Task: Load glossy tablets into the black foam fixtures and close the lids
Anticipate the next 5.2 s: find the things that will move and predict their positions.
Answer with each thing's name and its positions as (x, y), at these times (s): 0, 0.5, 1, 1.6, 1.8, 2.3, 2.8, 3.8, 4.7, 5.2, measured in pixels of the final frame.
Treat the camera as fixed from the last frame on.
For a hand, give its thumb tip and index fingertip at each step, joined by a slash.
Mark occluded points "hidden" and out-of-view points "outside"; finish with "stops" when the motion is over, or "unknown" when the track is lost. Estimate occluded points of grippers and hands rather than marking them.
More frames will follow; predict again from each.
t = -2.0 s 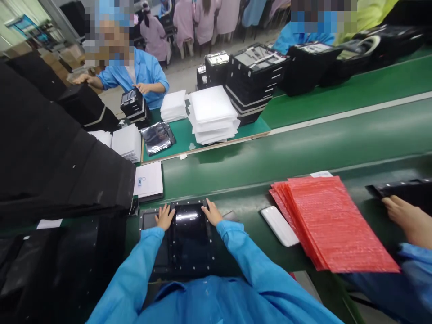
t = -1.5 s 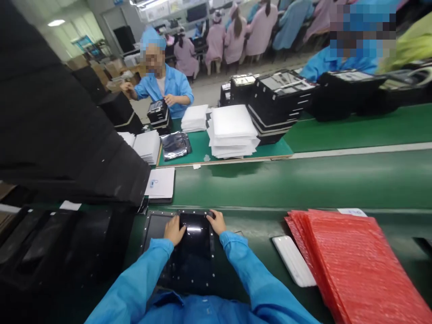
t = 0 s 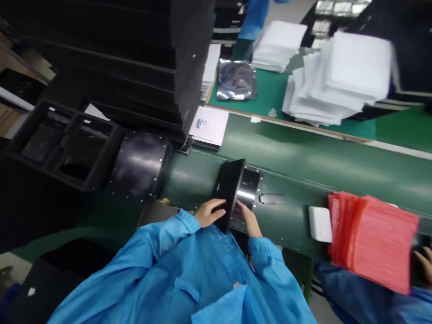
black hinged fixture: (236, 194) (260, 200) (254, 197) (240, 189) (240, 189) hidden hidden hidden hidden hidden
black hinged fixture: (140, 166) (140, 166) (140, 166) (148, 172) (175, 182) (245, 196) (246, 191) (241, 193) (228, 186) (228, 186)
glossy black tablet: hidden hidden hidden hidden hidden hidden hidden (248, 193) (190, 165) (86, 149)
flat dark pry tool: (272, 199) (272, 199) (272, 199) (272, 199) (272, 199) (272, 199) (259, 201) (284, 206) stops
left hand: (223, 211)/(224, 199) (232, 229)/(227, 210) (219, 217)/(215, 212) (136, 178)/(125, 172) (156, 184)/(152, 175) (238, 188)/(234, 182) (264, 223)/(254, 195) (240, 197)/(234, 175) (187, 189)/(184, 186) (86, 172)/(88, 164)
right hand: (239, 208)/(233, 207) (269, 202)/(262, 212) (258, 209)/(257, 209) (166, 176)/(166, 173) (195, 181)/(193, 179) (270, 209)/(274, 202) (271, 209)/(271, 199) (257, 211)/(257, 198) (261, 206)/(244, 197) (249, 198)/(237, 194)

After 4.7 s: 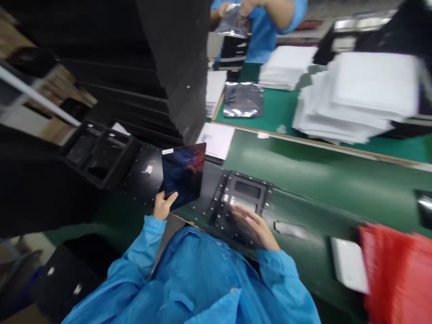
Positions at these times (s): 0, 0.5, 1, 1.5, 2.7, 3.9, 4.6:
black hinged fixture: (226, 202) (226, 202) (226, 202) (219, 198) (222, 197) stops
glossy black tablet: (184, 174) (103, 155) (100, 157) (106, 154) stops
glossy black tablet: hidden hidden hidden outside outside (242, 203) (241, 203)
left hand: (175, 194)/(176, 192) (99, 173)/(102, 166) (107, 162)/(109, 164) (211, 225)/(212, 208) (200, 232)/(196, 226) (198, 223)/(200, 215) (220, 216)/(215, 199)
right hand: (243, 218)/(232, 208) (234, 209)/(227, 206) (205, 209)/(205, 208) (250, 231)/(258, 230) (396, 193)/(401, 196) (245, 226)/(252, 222) (248, 228)/(255, 219)

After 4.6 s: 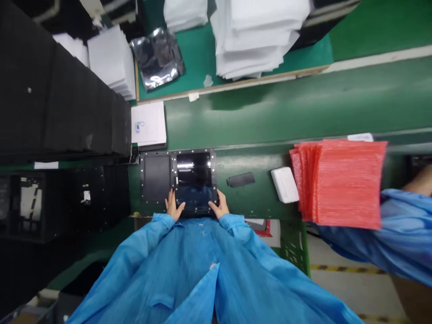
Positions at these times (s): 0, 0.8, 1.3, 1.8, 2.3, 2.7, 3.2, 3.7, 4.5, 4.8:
black hinged fixture: (178, 181) (178, 181) (178, 181) (180, 182) (187, 186) (197, 186) (196, 185) (194, 188) (202, 184) hidden
black hinged fixture: (88, 197) (88, 197) (88, 197) (88, 197) (88, 197) (88, 197) (88, 197) (92, 199) (177, 194) (196, 188)
left hand: (183, 200)/(175, 186) (196, 199)/(195, 187) (194, 218)/(201, 215) (150, 192)/(144, 182) (168, 212)/(174, 203) (189, 221)/(185, 207) (181, 215)/(179, 208) (116, 199)/(114, 192) (155, 191)/(155, 187) (185, 190)/(182, 181)
right hand: (208, 199)/(214, 186) (208, 155)/(210, 147) (196, 166)/(189, 165) (197, 216)/(189, 202) (177, 196)/(183, 199) (206, 193)/(209, 202) (208, 154)/(210, 151) (196, 167)/(198, 159) (189, 196)/(192, 190) (226, 189)/(232, 175)

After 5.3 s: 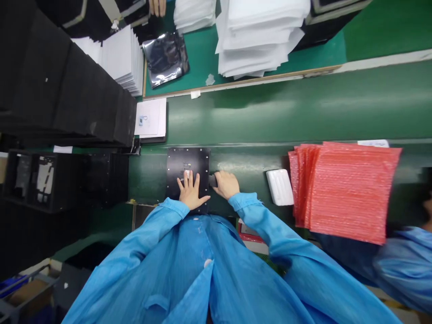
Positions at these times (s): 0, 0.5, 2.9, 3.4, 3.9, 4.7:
black hinged fixture: (188, 177) (188, 180) (170, 168) stops
flat dark pry tool: (214, 181) (226, 181) stops
black foam tray: hidden hidden hidden outside outside (13, 185)
left hand: (207, 197)/(198, 174) (173, 196)/(168, 171) unknown
right hand: (213, 184)/(214, 178) (211, 197)/(208, 181) unknown

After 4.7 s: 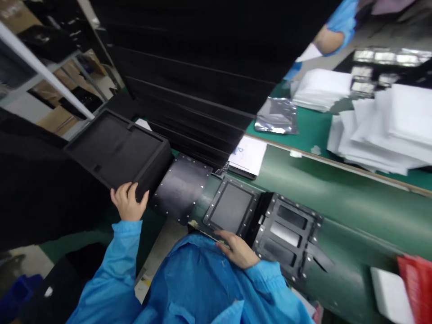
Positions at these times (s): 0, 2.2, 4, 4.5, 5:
glossy black tablet: hidden outside hidden (328, 244) (287, 232)
black foam tray: (118, 151) hidden hidden (173, 168) (173, 168)
right hand: (215, 240)/(209, 232) (326, 208)/(311, 206) unknown

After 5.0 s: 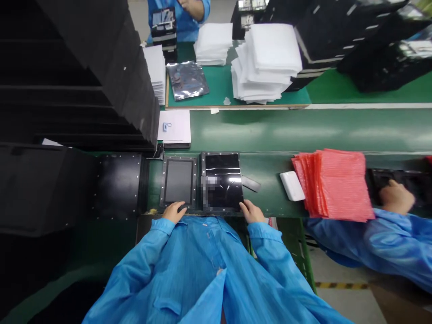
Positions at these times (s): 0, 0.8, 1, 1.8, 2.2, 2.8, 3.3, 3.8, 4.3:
black hinged fixture: (202, 184) (202, 183) (203, 184) (203, 184) (203, 184) (203, 184) (203, 182) (215, 187) (232, 177)
glossy black tablet: (223, 181) (220, 181) (218, 182) (215, 184) (215, 186) (220, 185) (225, 177) (225, 177) hidden
left hand: (186, 209)/(186, 203) (212, 205)/(199, 187) (213, 206)/(200, 187) (207, 155)/(203, 151) (221, 177)/(216, 168) (223, 214)/(228, 210) (175, 184)/(164, 178) (226, 203)/(225, 199) (235, 208)/(233, 201)
right hand: (237, 203)/(239, 206) (238, 203)/(239, 193) (237, 205)/(238, 194) (235, 159)/(235, 152) (234, 158)/(233, 153) (222, 165)/(215, 162) (224, 200)/(223, 192) (224, 187)/(217, 187) (266, 179)/(259, 180)

